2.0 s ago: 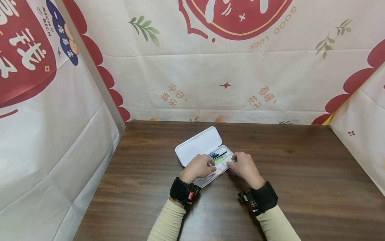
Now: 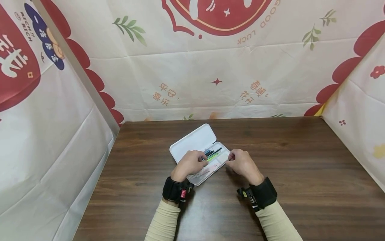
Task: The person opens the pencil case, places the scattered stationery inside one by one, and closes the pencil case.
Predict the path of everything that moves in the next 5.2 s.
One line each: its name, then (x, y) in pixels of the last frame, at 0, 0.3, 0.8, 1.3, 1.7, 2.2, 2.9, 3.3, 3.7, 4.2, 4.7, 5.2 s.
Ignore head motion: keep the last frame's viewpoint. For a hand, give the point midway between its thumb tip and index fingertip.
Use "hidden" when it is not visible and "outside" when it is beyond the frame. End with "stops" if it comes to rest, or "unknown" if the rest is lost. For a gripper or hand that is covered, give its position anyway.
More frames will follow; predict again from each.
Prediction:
left hand: (214, 162) (212, 161) (210, 158) (200, 146) (188, 139) (183, 139) (181, 139) (182, 139) (183, 140) (186, 142) (187, 142) (189, 144)
right hand: (235, 162) (235, 163) (234, 164) (233, 166) (232, 167) (232, 167) (231, 169) (229, 171) stops

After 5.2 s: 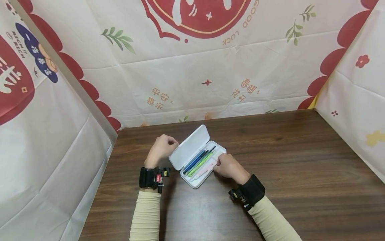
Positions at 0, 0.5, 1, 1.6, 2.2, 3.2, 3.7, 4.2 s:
white hinged pencil case: (197, 156) (199, 157) (201, 159) (203, 162) stops
left hand: (184, 146) (188, 149) (195, 154) (203, 159) (207, 165) (209, 168) stops

